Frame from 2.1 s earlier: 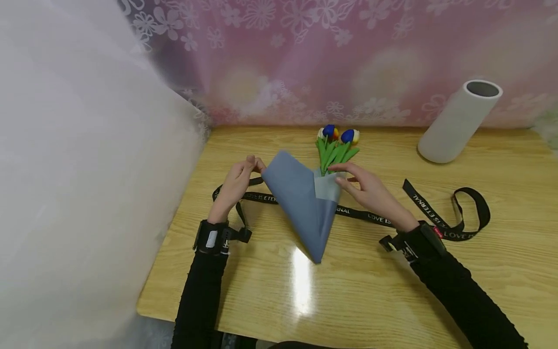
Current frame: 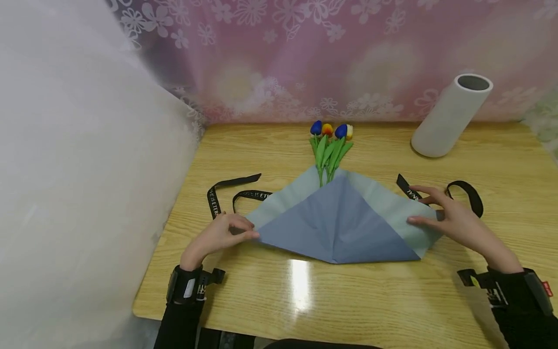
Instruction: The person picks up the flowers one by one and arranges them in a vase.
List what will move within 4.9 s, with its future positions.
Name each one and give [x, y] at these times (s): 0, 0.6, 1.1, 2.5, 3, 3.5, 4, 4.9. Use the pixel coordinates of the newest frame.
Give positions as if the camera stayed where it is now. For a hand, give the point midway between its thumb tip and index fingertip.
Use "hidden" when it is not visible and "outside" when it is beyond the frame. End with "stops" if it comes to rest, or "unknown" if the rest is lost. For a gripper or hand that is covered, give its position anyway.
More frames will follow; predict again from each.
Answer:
blue wrapping paper: [338, 221] [341, 223] [335, 209] [332, 221] [330, 221] [327, 202] [327, 190] [332, 226]
left hand: [261, 238] [279, 226] [329, 235] [279, 224] [315, 245] [313, 220] [295, 179] [305, 215]
right hand: [414, 201] [426, 205] [343, 241] [384, 229] [351, 247] [350, 221] [360, 182] [358, 227]

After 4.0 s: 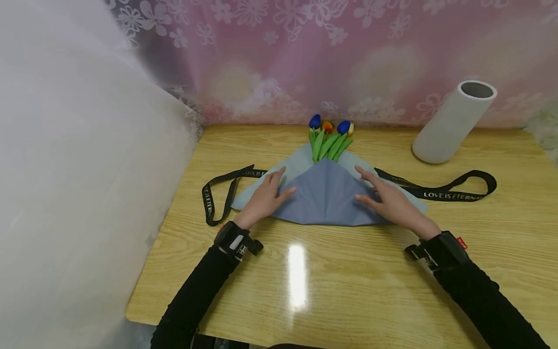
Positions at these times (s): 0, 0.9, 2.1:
blue wrapping paper: [326, 192] [331, 229] [330, 227]
blue tulip: [316, 142] [317, 153] [317, 153]
left hand: [294, 181] [304, 217] unknown
right hand: [359, 184] [358, 230] unknown

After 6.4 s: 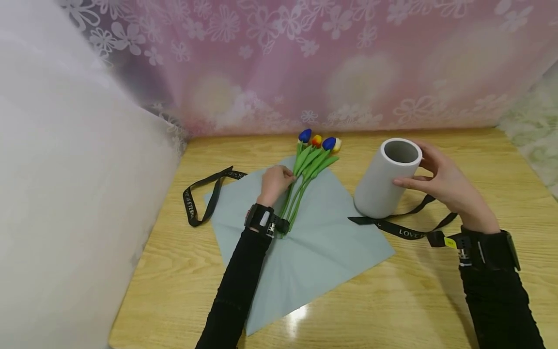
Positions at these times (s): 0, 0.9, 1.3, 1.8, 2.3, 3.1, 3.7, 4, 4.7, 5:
blue tulip: [297, 165] [300, 156] [316, 151] [337, 142] [345, 122] [367, 71] [410, 111] [422, 127] stops
left hand: [299, 177] [302, 168] [316, 164] [342, 160] [358, 140] [388, 93] [407, 144] [410, 147] [315, 131] [305, 139]

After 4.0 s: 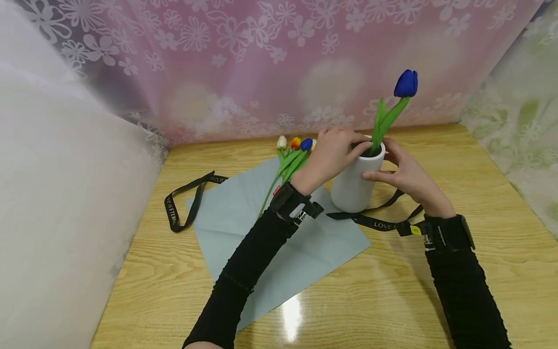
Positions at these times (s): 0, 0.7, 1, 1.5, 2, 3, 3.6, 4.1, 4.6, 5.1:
yellow and red tulip: [288, 163] [288, 163] [288, 163] [288, 163] [275, 162] [277, 160] [281, 157] [291, 152] [300, 145] [294, 120]
left hand: [374, 145] [288, 133] [280, 141] [280, 171] [279, 175] [279, 174] [283, 168] [294, 159] [303, 154] [303, 137]

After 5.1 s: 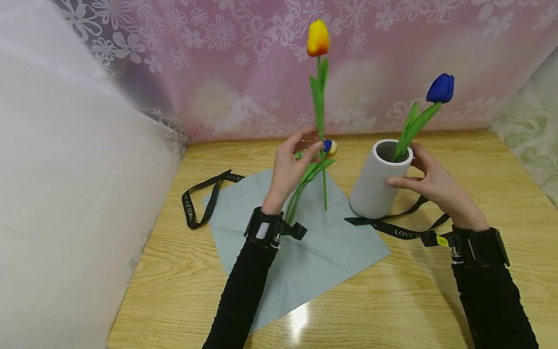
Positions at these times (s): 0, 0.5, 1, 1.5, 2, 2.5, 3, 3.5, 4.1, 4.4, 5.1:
yellow and red tulip: [321, 121] [317, 108] [344, 62] [377, 78] [396, 105] [397, 121] stops
left hand: [326, 139] [334, 122] [361, 80] [382, 110] [389, 140] [387, 138] [343, 126] [309, 147] [305, 170] [305, 180] [304, 184]

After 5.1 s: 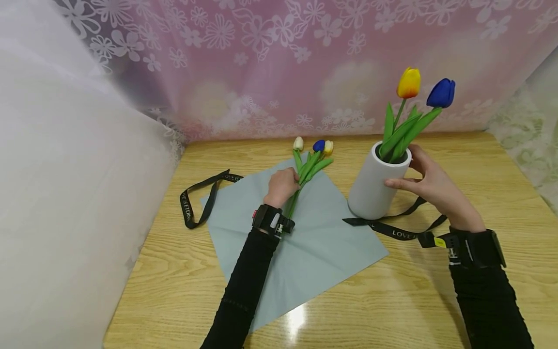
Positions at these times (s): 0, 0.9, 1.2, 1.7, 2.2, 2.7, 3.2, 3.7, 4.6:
blue tulip: [304, 170] [307, 169] [307, 165] [309, 159] [309, 153] [310, 144] [317, 138] [330, 132] [346, 59]
left hand: [303, 184] [301, 179] [302, 175] [306, 166] [308, 159] [309, 152] [318, 148] [330, 145] [349, 74]

